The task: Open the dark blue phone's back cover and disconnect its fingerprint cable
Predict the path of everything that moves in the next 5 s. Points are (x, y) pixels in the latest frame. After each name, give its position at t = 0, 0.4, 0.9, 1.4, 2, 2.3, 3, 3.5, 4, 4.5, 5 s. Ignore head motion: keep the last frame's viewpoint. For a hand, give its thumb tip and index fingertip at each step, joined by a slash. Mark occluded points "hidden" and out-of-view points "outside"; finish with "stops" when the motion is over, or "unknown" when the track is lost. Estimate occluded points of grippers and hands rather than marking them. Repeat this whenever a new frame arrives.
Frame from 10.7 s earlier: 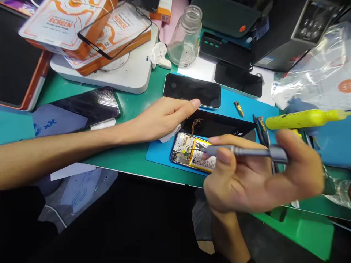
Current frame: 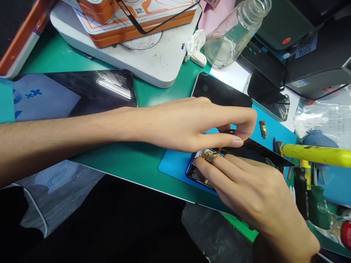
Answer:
grey precision screwdriver: (213, 175) (205, 169) (203, 171) (198, 168) (207, 169) (204, 169) (201, 170) (244, 182) (217, 188) (219, 178) (225, 184)
dark glossy phone back cover: (251, 150) (249, 148) (251, 149) (249, 148) (246, 148) (245, 146) (246, 149) (246, 147) (248, 155) (252, 156) (253, 155)
left hand: (240, 141)/(232, 145) (239, 140)/(233, 143) (237, 141)/(232, 145) (237, 139)/(233, 144) (236, 139)/(233, 144) (234, 138)/(231, 144) (236, 140)/(231, 143) (238, 141)/(231, 143) (245, 147)/(232, 146) stops
right hand: (208, 164)/(198, 163) (205, 163)/(198, 164) (206, 165)/(201, 169) (206, 159)/(202, 166) (208, 161)/(201, 163) (208, 158)/(200, 162) (198, 161)/(201, 166) (217, 163)/(212, 163) (207, 174)/(195, 164) (202, 165)/(195, 163) (210, 168)/(209, 158)

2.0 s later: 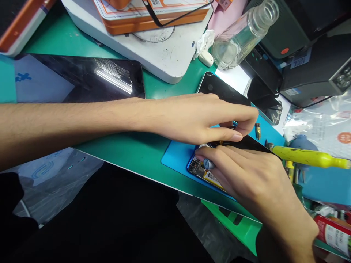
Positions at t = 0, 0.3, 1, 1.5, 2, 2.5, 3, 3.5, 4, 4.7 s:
grey precision screwdriver: (208, 164) (206, 163) (202, 164) (243, 175) (216, 181) (218, 172) (223, 177) (212, 180) (215, 177) hidden
dark glossy phone back cover: (247, 145) (246, 143) (247, 145) (247, 144) (249, 151) (252, 152) (252, 151) (253, 152) (252, 151) (251, 150)
left hand: (238, 136)/(235, 141) (237, 136)/(233, 141) (238, 137)/(233, 140) (240, 138)/(233, 140) (246, 144)/(234, 142) (243, 146)/(232, 143) (244, 144)/(234, 141) (246, 145)/(235, 143) (246, 143)/(235, 141) (242, 144)/(235, 139)
right hand: (210, 156)/(203, 158) (210, 153)/(202, 156) (201, 156)/(202, 161) (219, 157)/(214, 157) (207, 169)/(197, 158) (203, 160)/(197, 158) (210, 163)/(210, 153) (209, 167)/(208, 160) (214, 164)/(212, 157) (208, 159)/(203, 158)

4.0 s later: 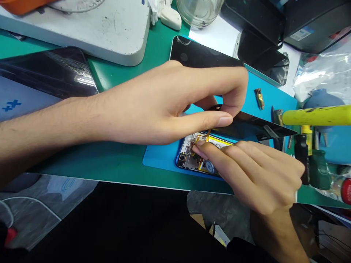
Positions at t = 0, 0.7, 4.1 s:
dark glossy phone back cover: (247, 127) (245, 127) (226, 114)
left hand: (236, 118)/(224, 118) (231, 121)/(225, 116) (236, 96)/(228, 103)
right hand: (207, 152)/(202, 144) (201, 146)/(195, 147) unknown

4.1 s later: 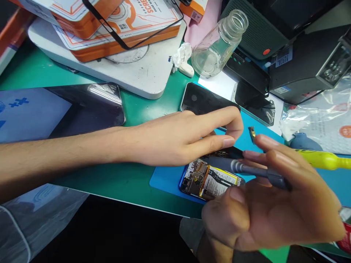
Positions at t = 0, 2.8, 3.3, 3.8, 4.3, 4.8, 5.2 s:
grey precision screwdriver: hidden (316, 203) (218, 202) hidden hidden hidden hidden
dark glossy phone back cover: (226, 153) (250, 162) (253, 168) (248, 166) (247, 165) (244, 163) (242, 163)
left hand: (234, 142)/(227, 144) (214, 164)/(212, 163) (225, 158)/(219, 158) (221, 155)/(217, 158) (221, 154)/(217, 157) (221, 155)/(218, 157) (223, 156)/(218, 156)

